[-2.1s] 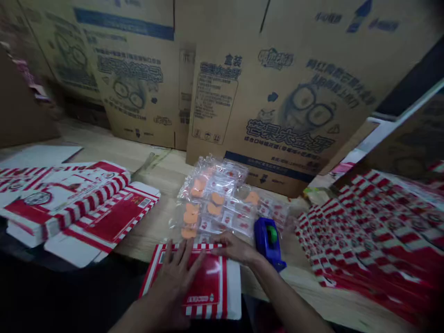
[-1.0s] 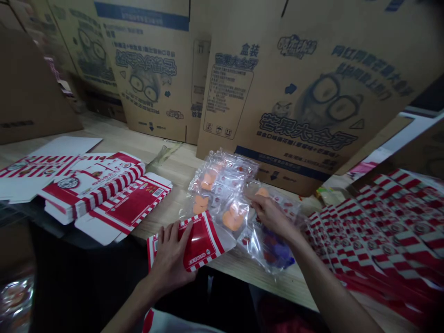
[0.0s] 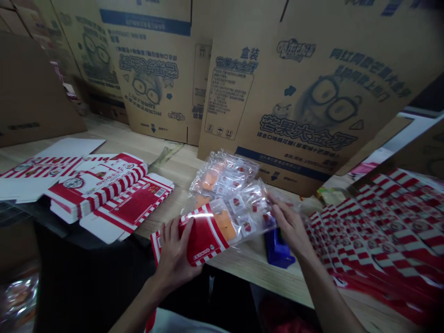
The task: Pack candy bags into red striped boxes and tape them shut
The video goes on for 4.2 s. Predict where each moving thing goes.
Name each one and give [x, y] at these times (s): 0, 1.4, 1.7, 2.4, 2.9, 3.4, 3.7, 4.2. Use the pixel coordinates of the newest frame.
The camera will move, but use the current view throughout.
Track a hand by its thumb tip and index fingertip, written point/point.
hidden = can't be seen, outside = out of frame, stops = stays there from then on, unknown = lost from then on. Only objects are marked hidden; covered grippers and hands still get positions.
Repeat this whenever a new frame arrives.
red striped box: [191, 239] [239, 306] [238, 307] [241, 309] [242, 310] [243, 307] [242, 306] [247, 316]
left hand: [198, 255]/[194, 218] [223, 260]/[215, 264] [222, 261]/[223, 250] [225, 256]/[220, 258] [229, 265]/[227, 262] [230, 262]/[223, 264] [228, 260]/[222, 261] [234, 265]/[228, 264]
right hand: [272, 204]/[267, 192] [251, 268]/[250, 276] [248, 267]/[245, 261] [247, 260]/[250, 266] [250, 270]/[248, 275] [290, 250]/[288, 254] [294, 259]/[289, 260] [293, 271]/[291, 277]

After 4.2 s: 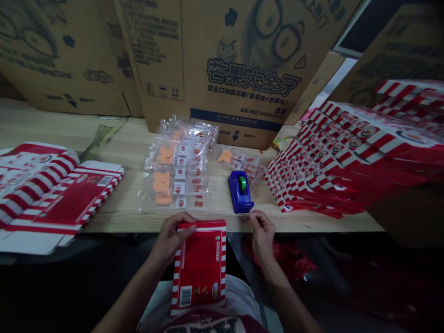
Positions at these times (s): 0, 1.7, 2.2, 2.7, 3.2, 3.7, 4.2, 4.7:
red striped box: [200, 265] [343, 175] [437, 98] [325, 104] stops
red striped box: [66, 202] [66, 202] [66, 202] [159, 205] [198, 226] [194, 245] [192, 246] [195, 252]
right hand: [252, 212]/[251, 217] [372, 205]/[395, 176] outside [194, 225]/[193, 199] [211, 214]/[207, 210] [212, 223]/[207, 220] [211, 233]/[213, 216] [215, 209]/[212, 204]

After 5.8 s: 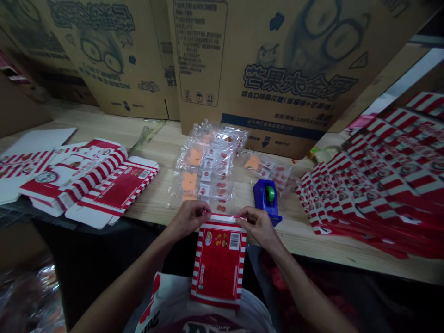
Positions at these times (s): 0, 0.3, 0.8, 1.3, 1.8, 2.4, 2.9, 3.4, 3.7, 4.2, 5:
red striped box: [219, 261] [219, 261] [221, 261] [221, 260] [207, 245] [195, 264] [202, 249] [210, 220] [195, 234] [156, 239] [156, 226]
bunch of clear candy bags: [203, 183] [203, 183] [203, 183] [203, 183] [203, 183] [203, 183] [203, 183] [203, 183] [203, 183] [207, 184] [212, 205]
left hand: [211, 215]/[210, 219] [213, 222]/[211, 223] [212, 222]/[213, 222] [213, 223]/[212, 217] [217, 206]/[216, 203] [226, 231]/[227, 231] [207, 209]/[207, 202] [191, 236]/[196, 194] [190, 257]/[205, 215] [162, 259]/[162, 219] [169, 239]/[165, 204]
right hand: [236, 219]/[237, 220] [238, 224]/[239, 223] [272, 217]/[272, 213] [278, 216]/[276, 218] [278, 227]/[276, 232] [225, 236]/[233, 239] [251, 223]/[228, 224] [225, 200]/[221, 200] [207, 196]/[209, 206] [199, 167]/[197, 169] [198, 191]/[186, 191]

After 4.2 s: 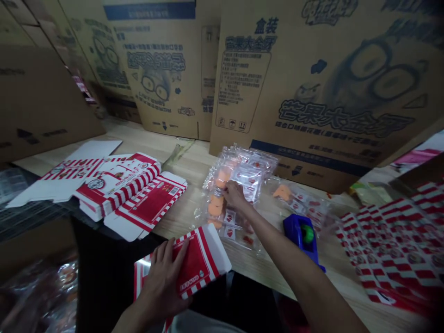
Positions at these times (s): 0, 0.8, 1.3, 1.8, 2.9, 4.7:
red striped box: [182, 266] [182, 250] [191, 246] [193, 244] [246, 315] [250, 327]
bunch of clear candy bags: [232, 209] [240, 237] [237, 229] hidden hidden hidden
left hand: [181, 290]/[187, 243] [190, 266]/[191, 227] [196, 267]/[199, 225] [203, 260]/[197, 222] [237, 259]/[230, 249] [246, 268]/[240, 273]
right hand: [225, 190]/[223, 192] [226, 218]/[213, 216] [242, 209]/[237, 203] [219, 244]/[224, 223] [268, 267]/[271, 261] [304, 273]/[303, 265]

